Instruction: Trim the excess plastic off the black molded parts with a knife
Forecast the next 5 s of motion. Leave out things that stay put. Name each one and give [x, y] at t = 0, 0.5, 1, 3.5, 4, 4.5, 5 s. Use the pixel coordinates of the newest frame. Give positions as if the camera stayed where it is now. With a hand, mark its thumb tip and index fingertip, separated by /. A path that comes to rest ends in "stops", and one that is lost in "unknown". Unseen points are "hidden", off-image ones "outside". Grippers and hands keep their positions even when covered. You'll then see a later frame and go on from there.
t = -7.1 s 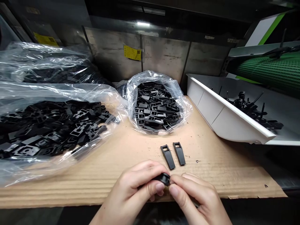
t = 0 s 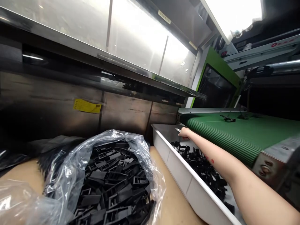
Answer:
small metal trimming knife: [179, 131] [181, 119] hidden hidden hidden outside hidden
black plastic runner sprue: hidden [178, 131] hidden outside stops
right hand: [178, 135]/[180, 135] [177, 126]/[178, 126] unknown

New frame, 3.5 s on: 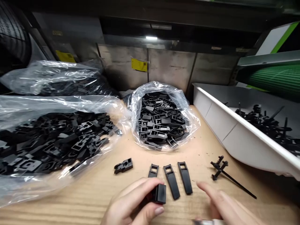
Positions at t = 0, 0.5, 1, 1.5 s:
small metal trimming knife: hidden hidden [197, 187] [181, 210]
black molded buckle part: hidden hidden [155, 210] [163, 206]

